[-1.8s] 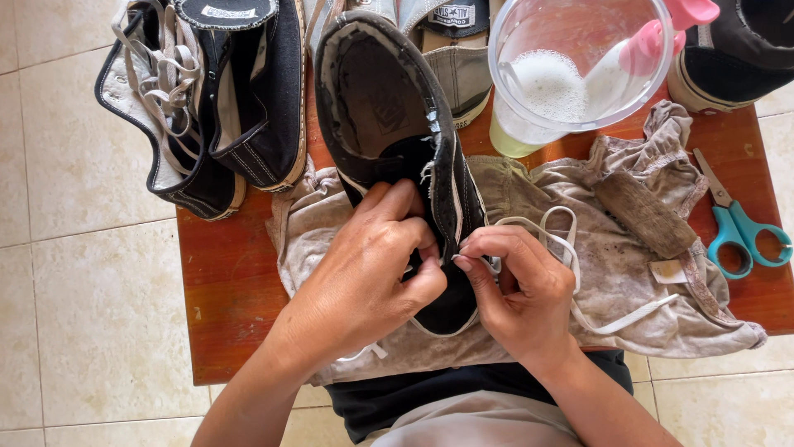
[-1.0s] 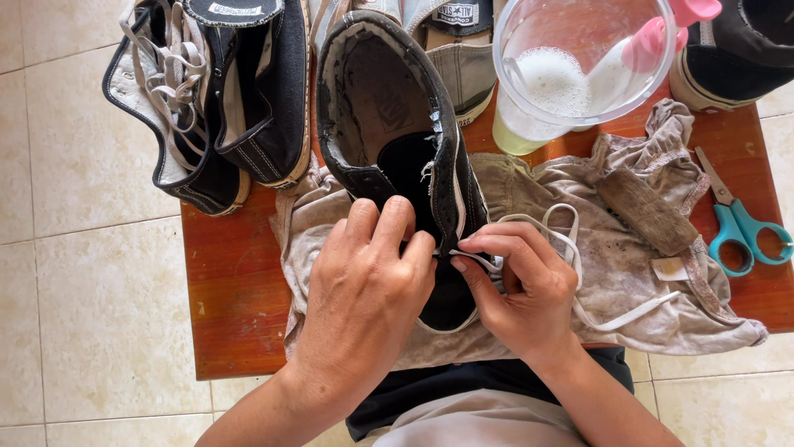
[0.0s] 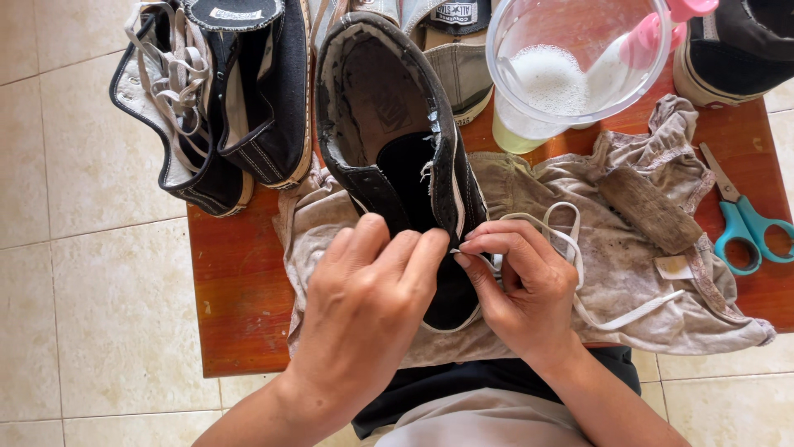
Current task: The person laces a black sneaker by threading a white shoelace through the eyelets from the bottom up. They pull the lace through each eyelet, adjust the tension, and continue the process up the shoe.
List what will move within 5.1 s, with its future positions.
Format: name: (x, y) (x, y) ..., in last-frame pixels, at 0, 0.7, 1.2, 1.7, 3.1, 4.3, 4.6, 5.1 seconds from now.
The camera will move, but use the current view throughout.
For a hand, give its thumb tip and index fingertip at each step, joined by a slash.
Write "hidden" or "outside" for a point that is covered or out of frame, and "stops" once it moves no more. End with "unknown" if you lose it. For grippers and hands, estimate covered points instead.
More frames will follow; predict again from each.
white shoelace: (521, 243) (519, 243) (513, 246) (527, 230) (528, 228) (495, 263) (488, 265) (484, 250)
left hand: (420, 244)/(427, 258) (400, 254)/(426, 232) (414, 259)/(419, 273) (415, 239)/(422, 259) (410, 254)/(426, 246) (407, 247)/(408, 250) (413, 252)/(408, 250) (415, 241)/(411, 250)

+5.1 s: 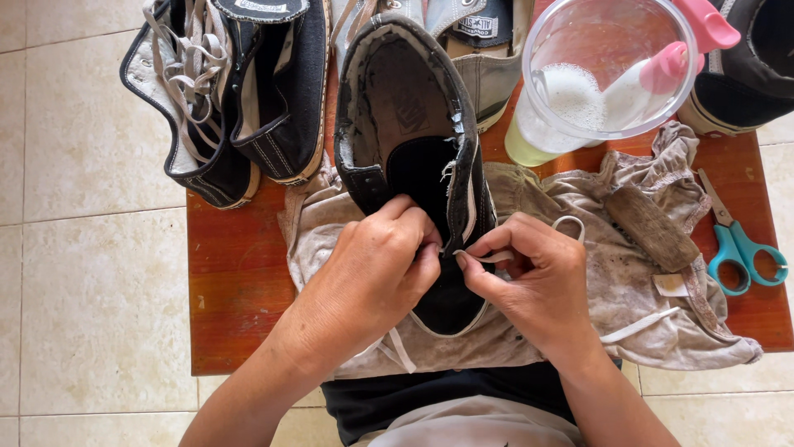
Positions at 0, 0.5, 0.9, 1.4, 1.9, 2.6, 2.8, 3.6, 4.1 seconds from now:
white shoelace: (501, 257) (492, 256) (494, 259) (494, 259) (493, 260) (493, 262) stops
left hand: (434, 244)/(428, 253) (411, 255)/(428, 247) (408, 260)/(428, 236) (416, 245)/(421, 255) (434, 242)/(417, 261) (429, 256)/(433, 250) (420, 258)/(429, 264) (436, 245)/(426, 259) (434, 246)/(416, 253)
right hand: (465, 253)/(475, 261) (462, 245)/(461, 240) (471, 245)/(470, 245) (470, 246)/(468, 246) (472, 245)/(468, 245) (468, 246)/(468, 249) (468, 246)/(467, 246) (465, 255)/(479, 253) (471, 256)/(473, 259)

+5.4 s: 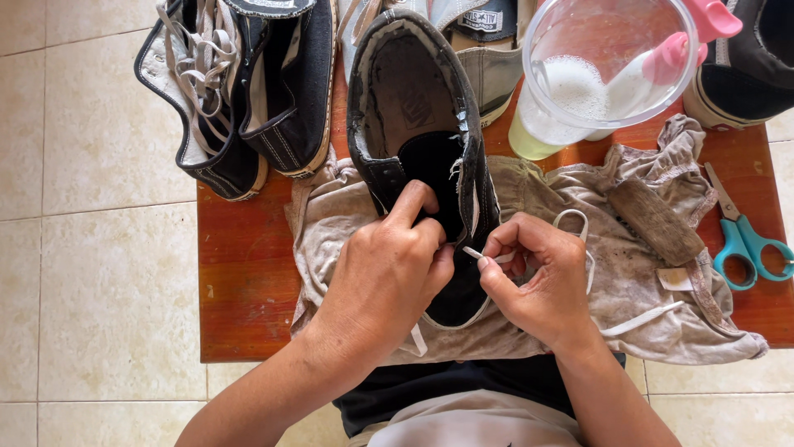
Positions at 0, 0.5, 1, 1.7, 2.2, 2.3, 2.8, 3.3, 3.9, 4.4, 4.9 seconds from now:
white shoelace: (496, 260) (497, 256) (445, 247) (415, 262) (417, 262) (416, 263) (402, 271) (405, 265) (415, 261) (423, 252) (404, 270)
left hand: (446, 243)/(421, 259) (439, 245)/(430, 250) (415, 267)/(410, 259) (408, 268)/(414, 266) (412, 264)/(410, 258) (411, 264)/(410, 260) (410, 268)/(404, 268) (408, 266)/(410, 267) (415, 266)/(408, 269) (407, 269)/(405, 264) (419, 270)/(401, 265)
right hand: (486, 259)/(491, 265) (470, 249)/(479, 258) (468, 249)/(457, 244) (439, 242)/(441, 236) (436, 245)/(440, 242) (433, 244)/(440, 243) (438, 240)/(431, 227) (442, 237)/(437, 235) (434, 244)/(437, 241) (434, 249)/(438, 249) (443, 248)/(424, 235)

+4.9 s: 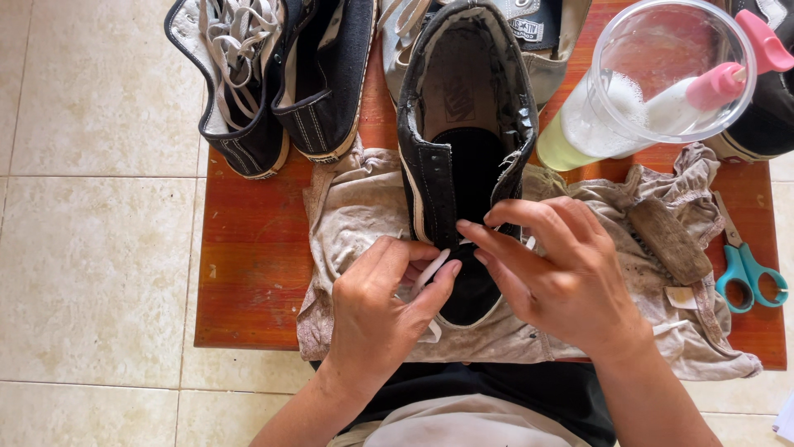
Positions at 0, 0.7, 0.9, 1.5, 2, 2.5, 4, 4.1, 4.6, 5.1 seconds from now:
white shoelace: (438, 262) (464, 244) (484, 247) (498, 287) (496, 304) (537, 325) (506, 330) (505, 307) (511, 290) (486, 303)
left hand: (452, 264)/(435, 257) (436, 258)/(432, 259) (433, 260)/(430, 261) (456, 328)/(461, 309) (496, 338)/(530, 327) (486, 310)/(501, 307) (490, 325)/(506, 307) (468, 307)/(502, 303) (507, 304)/(506, 280) (500, 285)/(513, 272)
right hand: (481, 244)/(465, 229) (480, 248)/(477, 247) (487, 249)/(510, 239) (506, 317)/(519, 321) (497, 360)/(507, 314) (605, 377)/(601, 359) (520, 302)/(463, 262) (529, 289)/(468, 249) (493, 294)/(497, 317) (489, 316)/(484, 332)

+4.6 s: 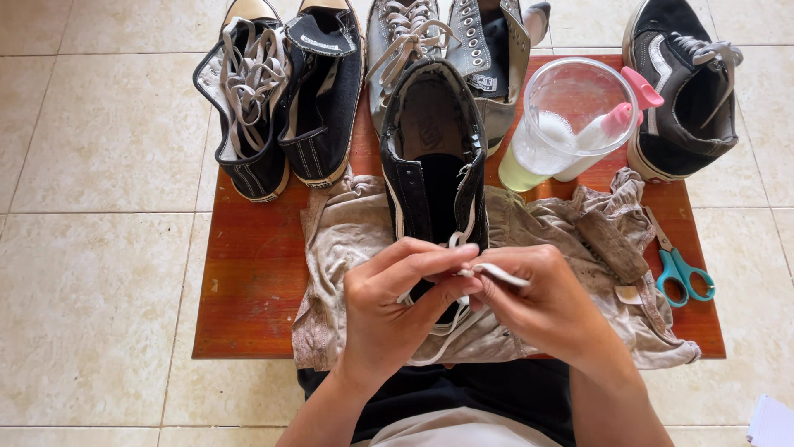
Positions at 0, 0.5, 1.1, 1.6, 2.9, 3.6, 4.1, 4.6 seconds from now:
white shoelace: (478, 271) (458, 279) (482, 265) (459, 290) (451, 288) (445, 272) stops
left hand: (474, 279)/(471, 256) (465, 257)/(474, 246) (447, 242)/(459, 234) (462, 288)/(455, 239) (405, 267)/(413, 247) (404, 261)/(410, 248) (421, 264)/(426, 244) (400, 258)/(401, 238)
right hand: (464, 277)/(470, 301) (461, 294)/(460, 314) (551, 269)/(505, 280) (496, 341)/(492, 311) (486, 306)/(464, 312) (479, 284)/(460, 302) (484, 288)/(458, 306) (496, 284)/(471, 301)

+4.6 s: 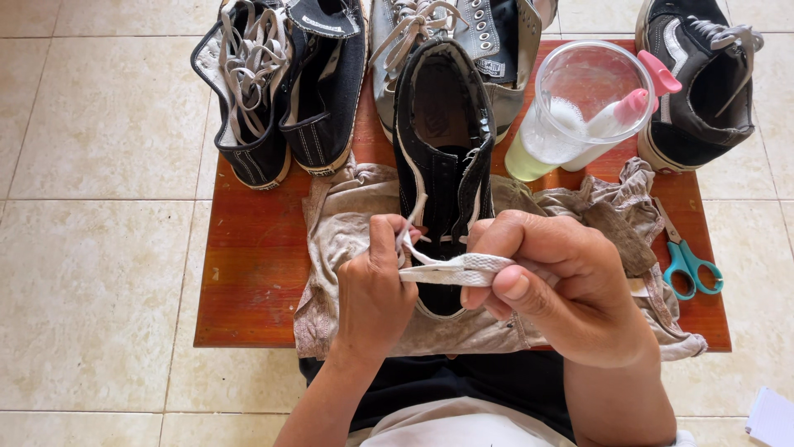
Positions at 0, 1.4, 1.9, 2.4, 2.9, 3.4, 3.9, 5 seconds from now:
white shoelace: (449, 268) (467, 301) (464, 294) (463, 290) (460, 285) (458, 286) (439, 287) (437, 285)
left hand: (402, 249)/(403, 228) (443, 296)/(482, 273) (441, 293)/(458, 262) (440, 237)/(430, 224) (445, 239)/(429, 214) (449, 223)/(417, 201) (422, 236)/(402, 210) (425, 242)/(415, 212)
right hand: (505, 279)/(477, 295) (496, 280)/(475, 254) (481, 289)/(473, 262) (480, 256)/(481, 233) (465, 240)/(461, 226) (471, 231)/(469, 224) (456, 232)/(448, 226) (450, 225)/(437, 229)

